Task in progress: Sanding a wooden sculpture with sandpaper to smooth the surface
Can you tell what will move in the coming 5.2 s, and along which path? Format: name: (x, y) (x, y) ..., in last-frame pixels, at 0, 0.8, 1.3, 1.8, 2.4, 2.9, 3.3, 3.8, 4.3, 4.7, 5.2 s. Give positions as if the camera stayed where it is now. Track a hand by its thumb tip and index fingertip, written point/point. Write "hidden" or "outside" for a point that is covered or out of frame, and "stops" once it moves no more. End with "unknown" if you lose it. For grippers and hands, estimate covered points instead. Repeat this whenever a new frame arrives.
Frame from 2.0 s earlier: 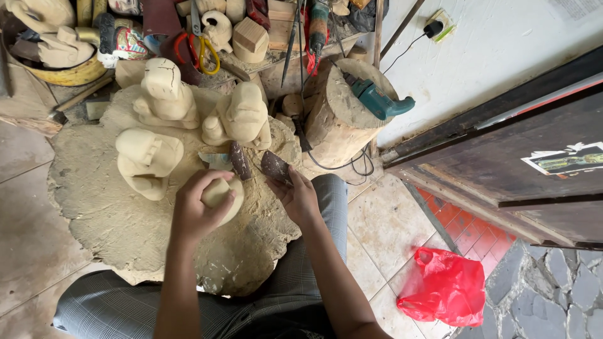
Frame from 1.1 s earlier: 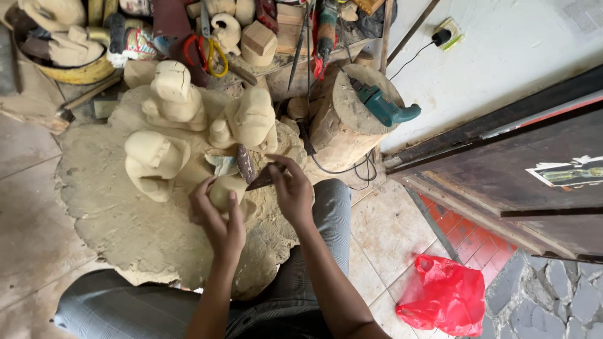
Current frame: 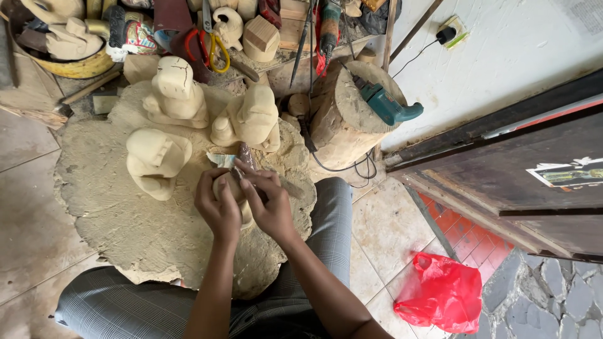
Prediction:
pale carved wooden figurine: (229, 193) (231, 189) (229, 186) (233, 192) (234, 193) (234, 191) (231, 183) (233, 182) (233, 180) (233, 184) (238, 191)
dark brown folded sandpaper: (241, 178) (241, 174) (231, 164) (218, 158) (221, 157) (220, 156) (237, 165) (244, 169) (246, 168) (229, 154) (221, 151)
right hand: (241, 182)/(235, 178) (241, 185)/(236, 162) (232, 176)/(227, 155) (221, 157)/(214, 151) (223, 159)/(218, 146) (222, 158)/(217, 144) (237, 172)/(231, 150) (244, 182)/(239, 156) (248, 182)/(241, 161) (233, 163)/(225, 146) (226, 157)/(224, 146)

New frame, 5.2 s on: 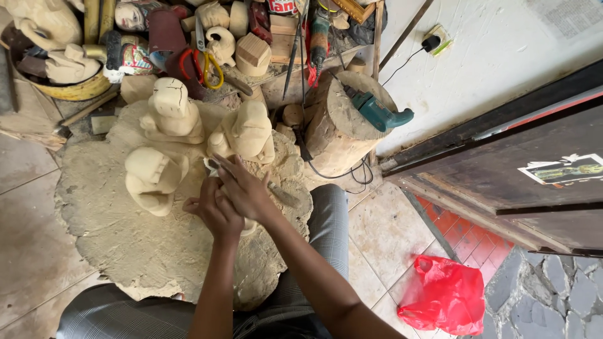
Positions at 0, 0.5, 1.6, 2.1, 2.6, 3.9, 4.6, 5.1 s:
pale carved wooden figurine: (234, 204) (238, 205) (238, 201) (225, 213) (230, 213) (210, 197) (220, 197) (217, 201)
dark brown folded sandpaper: (215, 167) (217, 164) (214, 155) (263, 170) (266, 180) (223, 177) (228, 178) hidden
left hand: (216, 190)/(227, 185) (221, 190)/(229, 184) (222, 190)/(230, 185) (216, 182)/(229, 187) (218, 183)/(233, 186) (200, 185)/(216, 182) (200, 189)/(215, 182) (202, 191)/(206, 189)
right hand: (220, 172)/(218, 162) (222, 168)/(218, 167) (216, 160)/(215, 157) (266, 163)/(259, 162) (269, 180)/(261, 172) (210, 191)/(204, 169) (220, 176)/(217, 163) (214, 207)/(204, 185)

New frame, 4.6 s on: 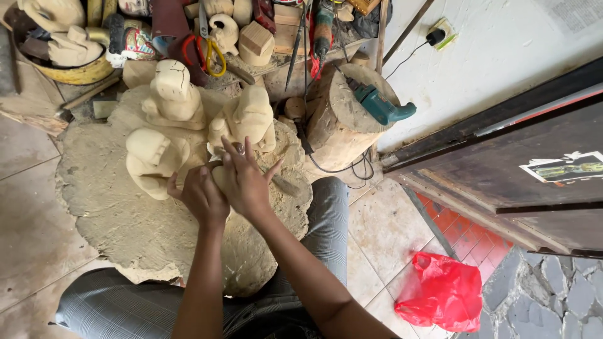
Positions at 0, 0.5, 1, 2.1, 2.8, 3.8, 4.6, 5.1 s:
dark brown folded sandpaper: (231, 160) hidden hidden hidden (275, 160) (227, 156) (227, 154) (235, 154)
left hand: (202, 171)/(217, 166) (204, 175)/(208, 174) (201, 173)/(215, 167) (205, 171)/(217, 170) (197, 171)/(216, 169) (223, 182)/(211, 170) (214, 173)/(222, 165) (209, 175)/(219, 166)
right hand: (222, 156)/(219, 145) (216, 187)/(206, 164) (221, 169)/(216, 156) (217, 194)/(209, 174) (283, 147)/(268, 148) (226, 166)/(218, 137) (224, 171)/(223, 156) (229, 167)/(226, 154)

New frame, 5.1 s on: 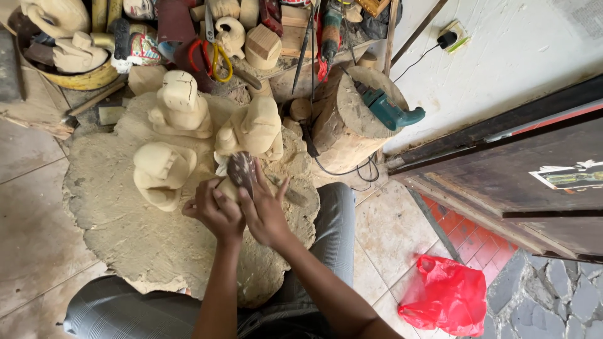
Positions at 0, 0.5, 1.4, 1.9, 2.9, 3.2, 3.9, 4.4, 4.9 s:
pale carved wooden figurine: (228, 192) (232, 193) (231, 190) (232, 190) (233, 189) (233, 192) (230, 205) stops
dark brown folded sandpaper: (242, 172) (247, 177) (246, 174) (248, 176) (248, 175) (228, 158) (285, 191) (277, 196) (270, 184)
left hand: (216, 191)/(225, 180) (217, 190)/(228, 180) (219, 189)/(228, 179) (219, 189)/(230, 179) (217, 189)/(233, 178) (220, 189)/(232, 180) (216, 178)/(232, 181) (240, 183)/(238, 179) (203, 178)/(220, 161)
right hand: (237, 187)/(233, 171) (246, 197)/(242, 178) (244, 189)/(237, 179) (249, 196)/(243, 183) (247, 192)/(246, 182) (229, 173)/(226, 161) (294, 207)/(289, 201) (281, 203)/(270, 195) (275, 196)/(266, 184)

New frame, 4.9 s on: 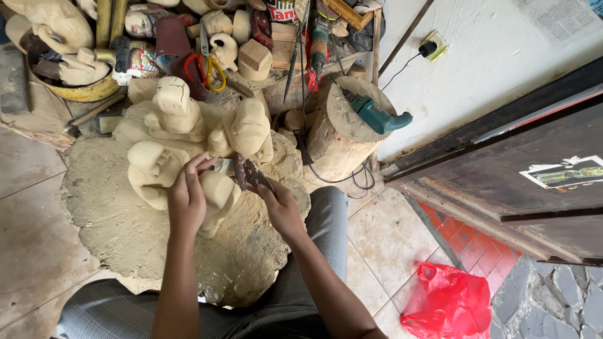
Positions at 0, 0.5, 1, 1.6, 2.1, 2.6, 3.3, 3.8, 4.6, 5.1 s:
pale carved wooden figurine: (218, 198) (213, 185) (221, 189) (215, 186) (222, 188) (223, 191) hidden hidden hidden hidden
dark brown folded sandpaper: (256, 175) (225, 163) (242, 171) (211, 154) (228, 158) (206, 168) (206, 172) (202, 174) (208, 181) (207, 181)
left hand: (191, 168)/(208, 153) (219, 184)/(200, 169) (193, 171)/(220, 163) (209, 194)/(198, 172) (240, 190)/(210, 168) (241, 189)/(222, 175) (244, 186)/(217, 175) stops
right hand: (260, 186)/(253, 176) (234, 175)/(226, 174) (249, 184)/(240, 177) (225, 168)/(216, 172) (235, 159)/(224, 160) (223, 182)/(211, 169) (203, 181)/(193, 162) (205, 184)/(189, 164) (222, 189)/(204, 173) (223, 187)/(204, 171)

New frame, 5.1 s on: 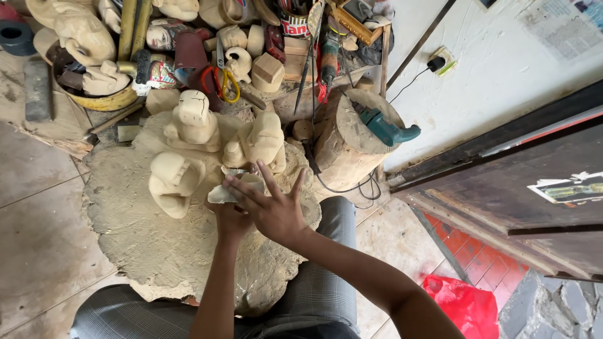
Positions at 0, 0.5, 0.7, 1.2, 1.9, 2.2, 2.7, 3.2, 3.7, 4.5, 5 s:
pale carved wooden figurine: hidden hidden hidden hidden hidden hidden (250, 197) (250, 198) (236, 207) (244, 209) (244, 210)
dark brown folded sandpaper: (229, 192) (228, 193) (224, 180) (224, 182) (233, 190) (226, 192) (286, 176) (254, 167) (245, 159) (261, 173) (245, 182)
left hand: (255, 197)/(233, 183) (257, 199)/(233, 185) (255, 197)/(231, 182) (256, 201)/(233, 185) (259, 202)/(244, 192) (257, 194)/(238, 174) (266, 194)/(242, 177) (254, 205)/(229, 186) (215, 196)/(210, 195) (220, 191)/(235, 190) (238, 193)/(236, 185)
right hand: (243, 198)/(226, 183) (241, 198)/(226, 182) (224, 191)/(214, 174) (226, 195)/(218, 179) (239, 198)/(228, 182) (236, 201)/(223, 186) (292, 185)/(284, 180) (266, 171)/(257, 166) (252, 156)/(237, 152) (270, 184)/(262, 180) (256, 197)/(241, 187)

